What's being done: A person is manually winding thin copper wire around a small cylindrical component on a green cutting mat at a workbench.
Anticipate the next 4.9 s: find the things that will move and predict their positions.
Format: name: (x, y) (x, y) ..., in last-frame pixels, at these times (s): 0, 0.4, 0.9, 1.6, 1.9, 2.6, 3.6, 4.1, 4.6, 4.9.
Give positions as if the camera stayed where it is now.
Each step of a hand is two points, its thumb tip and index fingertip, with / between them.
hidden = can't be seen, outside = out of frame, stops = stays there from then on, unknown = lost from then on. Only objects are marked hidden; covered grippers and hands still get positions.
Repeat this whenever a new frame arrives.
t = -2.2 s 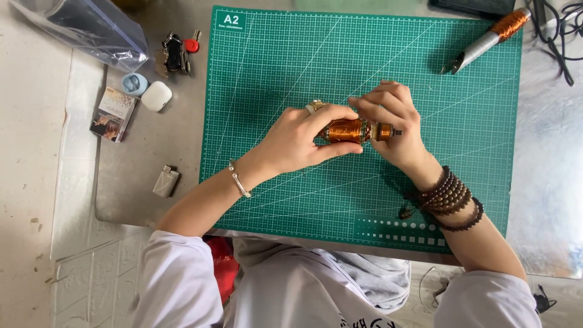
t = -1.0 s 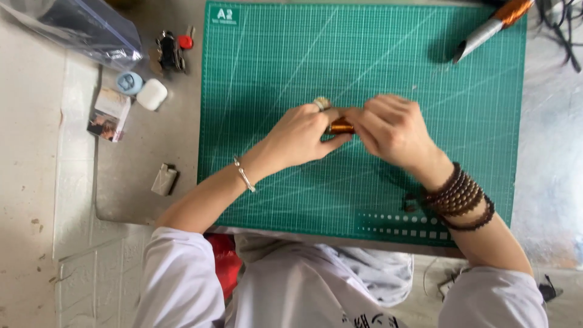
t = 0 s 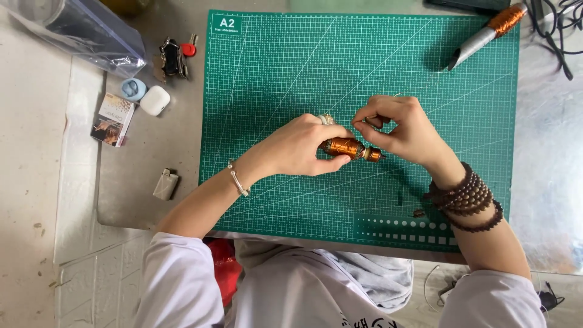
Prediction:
copper-wound cylindrical motor rotor: (349, 149) (348, 130) (318, 87) (305, 75) (294, 73) (261, 51) (332, 92) (336, 110) stops
thin copper wire strand: (352, 127) hidden hidden (349, 85) (334, 73) (350, 74) (336, 113) hidden hidden hidden
left hand: (349, 162)/(349, 144) (355, 150)/(357, 118) (327, 99)/(322, 83) (313, 86)/(310, 74) (301, 88)/(299, 71) (269, 69)/(270, 60) (327, 96)/(335, 85) (335, 122)/(340, 102) (335, 125)/(338, 102) (337, 128)/(342, 108)
right hand: (357, 127)/(354, 124) (361, 121)/(356, 122) (374, 104)/(369, 110) (384, 96)/(381, 101) (397, 87)/(396, 92) (401, 87)/(400, 92) (342, 120)/(342, 124) (348, 113)/(348, 118) (346, 120)/(348, 125) (345, 122)/(348, 128)

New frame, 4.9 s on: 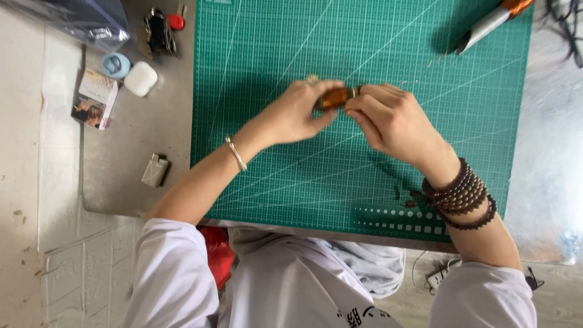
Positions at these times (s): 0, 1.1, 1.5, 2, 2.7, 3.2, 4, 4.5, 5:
copper-wound cylindrical motor rotor: (337, 97) (342, 110) (334, 80) (316, 97) (322, 165) (336, 176) (348, 174) (339, 160) (340, 150)
thin copper wire strand: hidden hidden hidden (360, 108) (372, 158) (366, 164) (368, 147) (368, 138) (368, 136)
left hand: (337, 114)/(343, 93) (346, 125)/(342, 100) (337, 93)/(338, 81) (339, 110)/(338, 98) (343, 163)/(345, 152) (353, 170)/(354, 158) (356, 173)/(358, 152) (350, 158)/(352, 142) (358, 159)/(354, 134)
right hand: (347, 108)/(349, 114) (357, 108)/(351, 113) (353, 99)/(347, 103) (373, 106)/(369, 113) (378, 150)/(379, 155) (373, 156)/(376, 162) (355, 164)/(371, 156) (391, 115)/(389, 116) (349, 147)/(359, 143)

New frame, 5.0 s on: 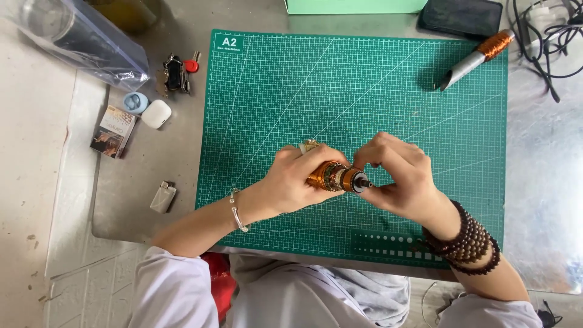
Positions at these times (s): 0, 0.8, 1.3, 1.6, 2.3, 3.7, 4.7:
copper-wound cylindrical motor rotor: (335, 177) (334, 178) (313, 167) (308, 162) (267, 117) (297, 141) (339, 130)
thin copper wire strand: (361, 164) (360, 162) (361, 136) (362, 132) (348, 110) (356, 100) hidden
left hand: (353, 185)/(347, 162) (350, 180)/(347, 164) (336, 167)/(330, 151) (337, 161)/(327, 146) (294, 117)/(283, 113) (326, 148)/(325, 125) (352, 135)/(356, 114)
right hand: (343, 174)/(352, 170) (376, 149)/(376, 153) (395, 120)/(393, 122) (399, 117)/(395, 118) (400, 113)/(403, 112) (398, 100)/(401, 108) (367, 127)/(371, 128)

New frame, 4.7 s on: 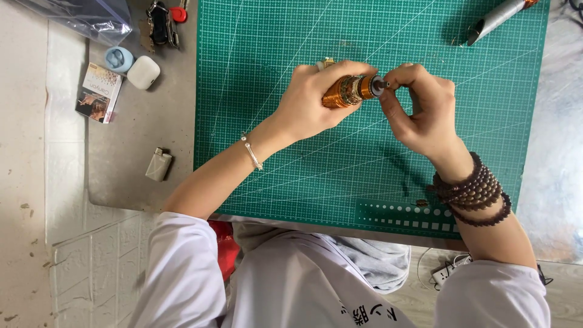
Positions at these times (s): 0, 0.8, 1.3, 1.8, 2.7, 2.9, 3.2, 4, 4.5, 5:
copper-wound cylindrical motor rotor: (351, 90) (351, 102) (358, 127) (346, 97) (339, 84) (346, 99) (348, 104) (348, 100) (347, 101) (349, 108)
thin copper wire strand: hidden hidden (379, 107) (376, 100) (369, 86) hidden hidden hidden hidden hidden
left hand: (365, 97)/(373, 71) (362, 111)/(364, 97) (354, 121)/(372, 110) (366, 109)/(359, 98) (363, 91)/(355, 98) (367, 107)/(362, 97) (369, 107)/(367, 96) (365, 102)/(365, 85) (363, 99)/(368, 87) (363, 114)/(375, 86)
right hand: (384, 87)/(388, 88) (390, 95)/(389, 95) (392, 108)/(384, 109) (389, 77)/(394, 67) (377, 84)/(377, 87) (374, 90)/(381, 93) (394, 87)/(388, 94) (382, 91)/(378, 94) (379, 96)/(375, 102) (374, 90)/(375, 92)

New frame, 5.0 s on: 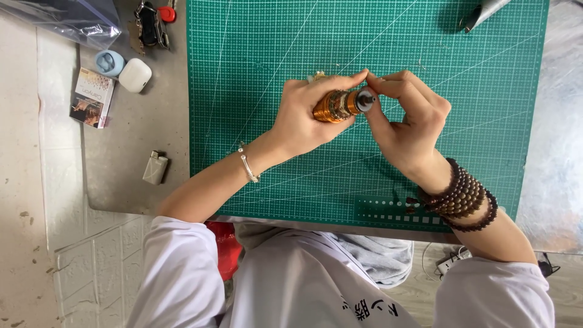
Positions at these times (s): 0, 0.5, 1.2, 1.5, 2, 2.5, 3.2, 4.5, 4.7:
copper-wound cylindrical motor rotor: (342, 105) (357, 124) (345, 103) (344, 104) (340, 86) (339, 97) (340, 101) (328, 87) (311, 76)
thin copper wire strand: hidden (385, 68) (396, 60) (397, 58) hidden hidden (355, 87) (357, 83) (363, 73)
left hand: (357, 110)/(367, 81) (354, 123)/(374, 80) (362, 112)/(371, 72) (373, 139)/(372, 58) (362, 93)/(360, 87) (357, 96)/(345, 102) (347, 96)/(345, 93) (312, 74)/(320, 75) (307, 62)/(312, 65)
right hand: (367, 85)/(368, 87) (387, 70)/(386, 68) (412, 47)/(408, 51) (412, 46)/(408, 52) (375, 76)/(369, 81) (365, 84)/(360, 88) (358, 92)/(355, 92) (388, 77)/(381, 80) (389, 77)/(384, 77)

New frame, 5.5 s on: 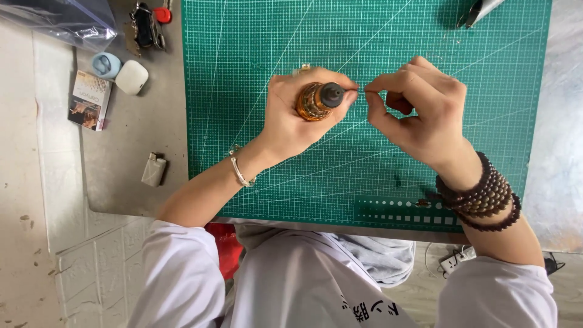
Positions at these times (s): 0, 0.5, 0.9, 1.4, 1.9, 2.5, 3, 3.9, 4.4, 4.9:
copper-wound cylindrical motor rotor: (318, 99) (319, 108) (324, 127) (325, 135) (325, 121) (326, 128) (326, 135) (325, 97) (332, 104) (333, 91)
thin copper wire strand: (362, 89) (361, 97) (364, 108) (362, 117) (358, 119) (348, 112) (364, 110) (377, 54) hidden hidden
left hand: (357, 98)/(354, 92) (355, 104)/(354, 99) (357, 121)/(359, 107) (356, 127)/(357, 117) (353, 131)/(348, 118) (354, 126)/(355, 115) (352, 122)/(355, 115) (350, 109)/(349, 41) (358, 128)/(353, 37) (353, 115)/(346, 80)
right hand: (372, 87)/(372, 93) (373, 97)/(372, 104) (370, 103)/(373, 112) (365, 109)/(370, 119) (371, 109)/(373, 123) (361, 115)/(361, 122) (370, 109)/(368, 117) (403, 55)/(398, 57) (373, 89)/(375, 19) (363, 113)/(368, 105)

